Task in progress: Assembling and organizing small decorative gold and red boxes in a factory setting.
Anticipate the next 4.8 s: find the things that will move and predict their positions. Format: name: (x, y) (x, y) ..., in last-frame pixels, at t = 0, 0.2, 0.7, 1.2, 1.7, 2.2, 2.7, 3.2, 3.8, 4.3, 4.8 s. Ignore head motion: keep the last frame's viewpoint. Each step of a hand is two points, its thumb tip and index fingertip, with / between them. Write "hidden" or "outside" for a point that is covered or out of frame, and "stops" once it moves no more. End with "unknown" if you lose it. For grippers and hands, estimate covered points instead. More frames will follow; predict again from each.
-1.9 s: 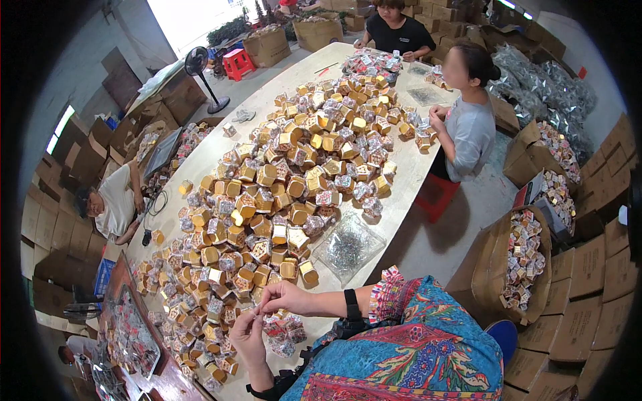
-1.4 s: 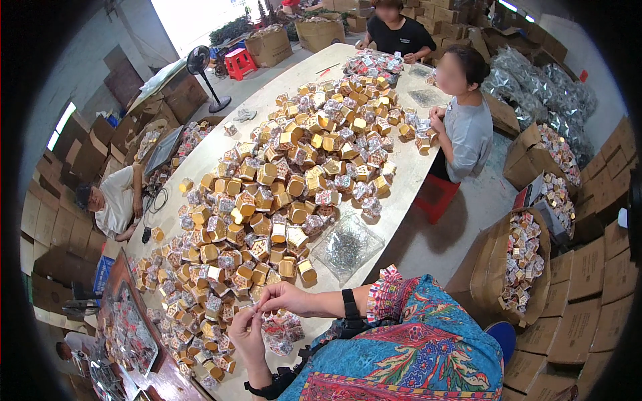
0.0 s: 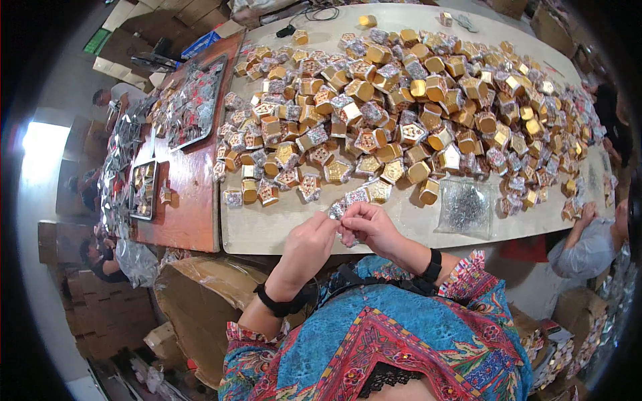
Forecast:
bunch of tagged glittery house ornaments: (349, 214) (351, 207) (352, 209) (348, 239) (344, 238) (348, 237) (349, 230) (350, 225) (347, 225) (354, 227) (355, 229)
left hand: (332, 228)/(337, 225) (329, 236)/(343, 218) (320, 239)/(326, 228) (338, 225)/(336, 224) (340, 220)/(342, 222) (343, 209)/(345, 213) (324, 198)/(330, 189) (76, 258)/(73, 255) (327, 192)/(318, 167) (313, 186)/(309, 168) (313, 190)/(311, 169)
right hand: (348, 219)/(346, 221) (342, 226)/(343, 228) (337, 234)/(338, 238) (348, 221)/(346, 219) (345, 219)/(340, 218) (348, 208)/(348, 207) (352, 202)/(351, 202) (354, 206)/(355, 206) (354, 221)/(353, 217) (346, 219)/(348, 214) (346, 216)/(346, 212)

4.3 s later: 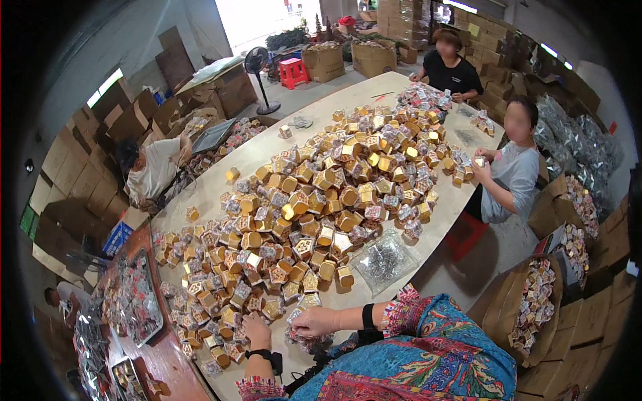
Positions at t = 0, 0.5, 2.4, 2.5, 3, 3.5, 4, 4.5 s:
left hand: (267, 327)/(255, 316) (268, 330)/(257, 316) (262, 314)/(249, 315) (271, 320)/(249, 319) (269, 316)/(264, 317) (284, 310)/(288, 314) (290, 309)/(296, 316) (293, 308)/(299, 314)
right hand: (298, 334)/(298, 330) (297, 332)/(296, 330) (278, 309)/(278, 308) (280, 309)/(281, 307) (292, 307)/(292, 306) (290, 311)/(290, 311) (290, 315)/(288, 314) (289, 316)/(289, 314)

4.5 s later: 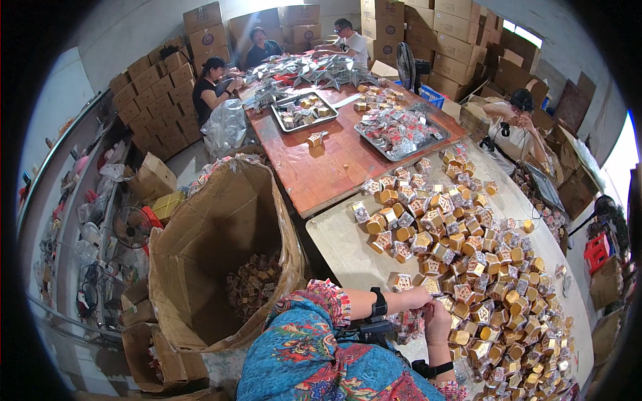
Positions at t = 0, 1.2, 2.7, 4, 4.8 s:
gold house ornament with glitter roof: (400, 282) hidden (426, 276) (427, 273) (435, 274)
left hand: (429, 305)/(422, 309) (427, 308)/(422, 310) (427, 269)/(429, 265) (429, 276)/(428, 256) (438, 275)/(436, 255)
right hand: (430, 305)/(431, 305) (433, 310)/(433, 309) (437, 293)/(438, 293) (437, 294)/(439, 295) (442, 295)/(439, 297)

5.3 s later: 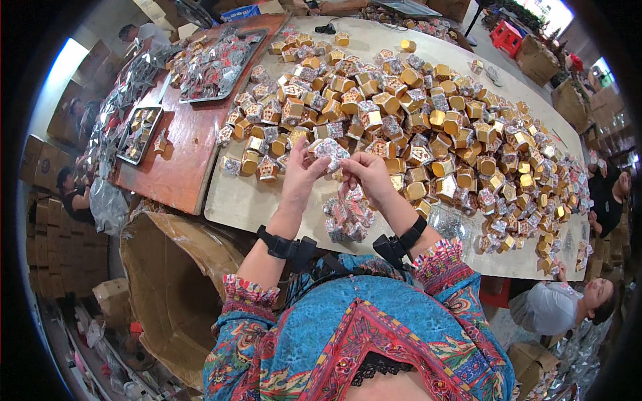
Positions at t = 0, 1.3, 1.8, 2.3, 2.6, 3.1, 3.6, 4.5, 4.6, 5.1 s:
bunch of tagged glittery house ornaments: (348, 215) (185, 243) (178, 297) hidden hidden hidden hidden hidden hidden hidden
left hand: (327, 159)/(313, 142) (133, 248)/(148, 227) (149, 313)/(154, 308) (138, 239)/(141, 237) (266, 143)/(270, 138) (371, 200)/(374, 187) (377, 198)/(380, 190) outside outside outside
right hand: (342, 161)/(345, 171) (409, 178)/(409, 175) (430, 236)/(436, 228) (434, 235)/(433, 232) (433, 226)/(432, 228) (443, 226)/(443, 226) (441, 223)/(440, 222) (446, 222)/(446, 223) (447, 225)/(447, 225) (461, 210)/(461, 209)

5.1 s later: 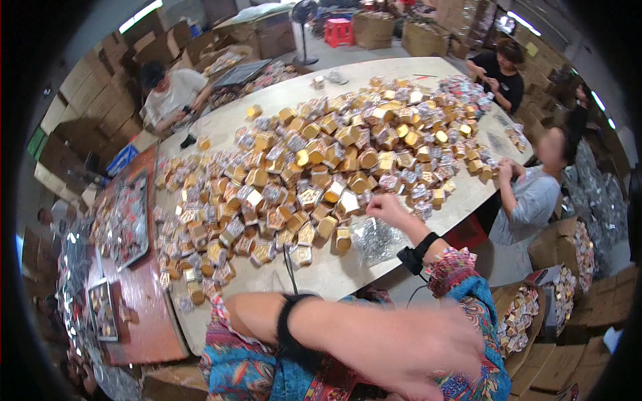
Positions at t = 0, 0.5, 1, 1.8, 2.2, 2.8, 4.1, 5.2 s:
thin metal pin: (365, 210) (328, 223) (318, 249) (325, 261) (290, 294) (243, 319) hidden hidden
left hand: (438, 395)/(476, 373) (319, 231)/(325, 227) (312, 254)/(312, 255) (300, 272)/(296, 266) (291, 304)/(287, 299) (249, 333)/(249, 331) (218, 377)/(221, 378) (232, 400)/(233, 400)
right hand: (370, 212)/(370, 212) (334, 217)/(333, 217) (321, 246)/(322, 244) (324, 255)/(325, 256) (291, 290)/(292, 290) (245, 313)/(235, 311) (142, 242)/(139, 215) (146, 242)/(132, 229)

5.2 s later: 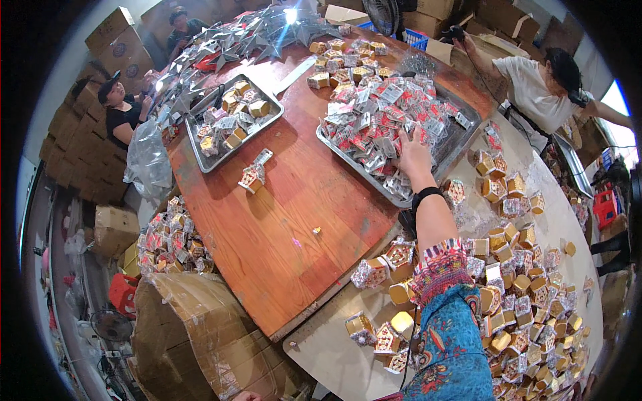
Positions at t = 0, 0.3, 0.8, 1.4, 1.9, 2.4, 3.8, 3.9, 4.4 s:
bunch of red and silver hang tags: hidden hidden (410, 129) (421, 126) (455, 111) (474, 319) (417, 375) stops
left hand: (258, 400)/(257, 399) (258, 397)/(257, 396) (260, 397)/(259, 396) (266, 395)/(267, 394) (273, 392)/(273, 390) outside/(288, 399) outside outside outside
right hand: (397, 165)/(403, 131) (409, 155)/(403, 134) (429, 141)/(424, 129) (448, 121)/(449, 110) (483, 122)/(480, 117) (496, 340)/(487, 338) (448, 326)/(474, 298) (433, 239)/(454, 198) (410, 189)/(406, 145)

